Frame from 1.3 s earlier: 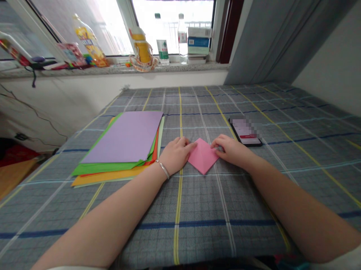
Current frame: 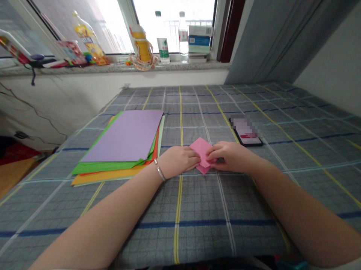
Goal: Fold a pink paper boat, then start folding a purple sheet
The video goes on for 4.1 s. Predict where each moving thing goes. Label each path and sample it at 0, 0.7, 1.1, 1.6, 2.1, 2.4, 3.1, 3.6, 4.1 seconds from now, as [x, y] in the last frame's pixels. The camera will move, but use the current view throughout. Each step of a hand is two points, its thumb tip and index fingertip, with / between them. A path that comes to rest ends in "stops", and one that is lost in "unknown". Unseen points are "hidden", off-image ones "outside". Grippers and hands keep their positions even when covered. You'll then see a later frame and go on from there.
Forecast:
left hand: [199, 165]/[200, 164] [196, 151]/[193, 155] [196, 147]/[193, 152] [196, 145]/[193, 151] [186, 152]/[182, 156] [186, 150]/[182, 155] [181, 153]/[178, 157] [188, 145]/[182, 149] [193, 146]/[184, 151]
right hand: [212, 166]/[208, 165] [218, 154]/[218, 157] [224, 154]/[225, 157] [206, 147]/[208, 148] [203, 143]/[208, 148] stops

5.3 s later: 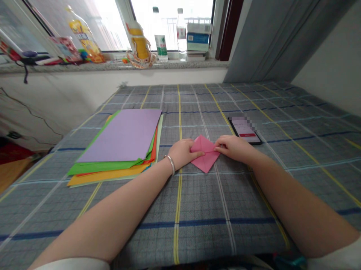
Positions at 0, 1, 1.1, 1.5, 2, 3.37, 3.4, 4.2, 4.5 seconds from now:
left hand: [204, 152]/[196, 154] [203, 149]/[194, 154] [199, 147]/[192, 153] [186, 153]/[186, 153] [183, 150]/[179, 155] [202, 150]/[201, 138] [201, 150]/[201, 138] [200, 150]/[200, 137] [194, 150]/[197, 138]
right hand: [215, 148]/[216, 151] [202, 144]/[207, 148] [201, 143]/[209, 148] [202, 141]/[208, 146] [203, 140]/[208, 145] [202, 140]/[207, 142] [202, 140]/[207, 142] [204, 152]/[210, 145] [211, 152]/[218, 148]

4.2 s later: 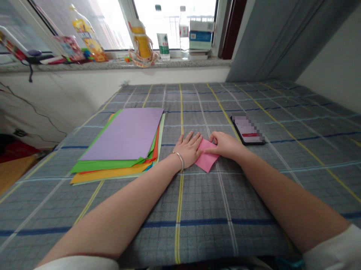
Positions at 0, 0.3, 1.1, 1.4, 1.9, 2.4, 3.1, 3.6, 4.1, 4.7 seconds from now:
pink folded paper: [206, 154] [205, 154] [203, 153] [204, 151] [204, 149] [201, 147] [204, 150] [204, 149] [202, 147] [202, 145]
left hand: [201, 150]/[202, 137] [195, 149]/[199, 138] [184, 152]/[192, 140] [183, 154]/[192, 141] [191, 146]/[193, 142] [199, 144]/[195, 142] [204, 150]/[197, 156] [202, 149]/[198, 154] [199, 148]/[194, 153] [198, 147]/[196, 149]
right hand: [205, 151]/[212, 144] [212, 152]/[220, 147] [222, 152]/[228, 149] [223, 146]/[224, 148] [214, 145]/[218, 149] [209, 141]/[212, 146] [206, 151]/[206, 151] [212, 150]/[210, 150] [218, 143]/[219, 143] [206, 140]/[208, 142]

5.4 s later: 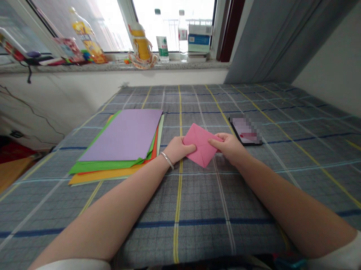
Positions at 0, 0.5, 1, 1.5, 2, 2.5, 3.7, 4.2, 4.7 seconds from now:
pink folded paper: [201, 144] [202, 142] [208, 137] [211, 133] [209, 129] [208, 134] [205, 134] [203, 133] [199, 135]
left hand: [195, 148]/[194, 149] [191, 146]/[191, 147] [188, 142]/[185, 143] [184, 138]/[183, 141] [205, 152]/[206, 139] [204, 150]/[206, 143] [203, 151]/[207, 141] [190, 141]/[191, 141] [186, 131]/[188, 129]
right hand: [206, 140]/[208, 143] [209, 138]/[211, 140] [218, 134]/[218, 135] [221, 131]/[222, 132] [213, 138]/[209, 135] [200, 149]/[199, 147] [214, 136]/[208, 143] [213, 134]/[211, 131] [219, 131]/[216, 138]

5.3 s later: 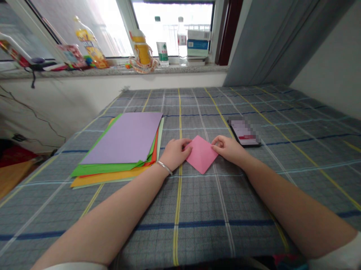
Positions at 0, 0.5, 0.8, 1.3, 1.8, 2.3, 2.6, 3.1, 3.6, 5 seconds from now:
left hand: [191, 147]/[192, 143] [190, 148]/[194, 145] [188, 155]/[198, 149] [194, 166]/[200, 151] [193, 162]/[193, 159] [194, 155]/[189, 158] [193, 149]/[189, 154] [192, 147]/[189, 151] [193, 149]/[192, 149] [188, 159]/[187, 156]
right hand: [212, 147]/[213, 147] [213, 150]/[212, 150] [212, 153]/[206, 152] [211, 166]/[202, 155] [214, 167]/[208, 163] [215, 153]/[214, 157] [212, 148]/[213, 152] [207, 147]/[212, 150] stops

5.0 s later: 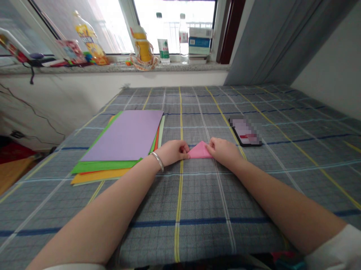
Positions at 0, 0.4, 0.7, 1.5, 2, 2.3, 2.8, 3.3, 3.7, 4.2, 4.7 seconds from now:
pink folded paper: [200, 151] [200, 151] [200, 152] [200, 151] [206, 152] [206, 152] [207, 151] [206, 151] [207, 151] [208, 152] [209, 152]
left hand: [189, 157]/[188, 155] [186, 157]/[182, 160] [187, 155]/[183, 159] [177, 155]/[175, 157] [206, 154]/[206, 143] [205, 153]/[204, 141] [205, 153]/[204, 142] [205, 154]/[204, 142] [206, 154]/[205, 142] [206, 154]/[209, 143] [206, 155]/[208, 143]
right hand: [207, 145]/[211, 149] [207, 145]/[212, 149] [207, 145]/[211, 149] [207, 145]/[211, 150] [208, 145]/[211, 149] [207, 145]/[211, 149] [211, 152]/[219, 155] [208, 156]/[219, 156] [211, 156]/[220, 157] [214, 155]/[224, 158] [220, 157]/[227, 159]

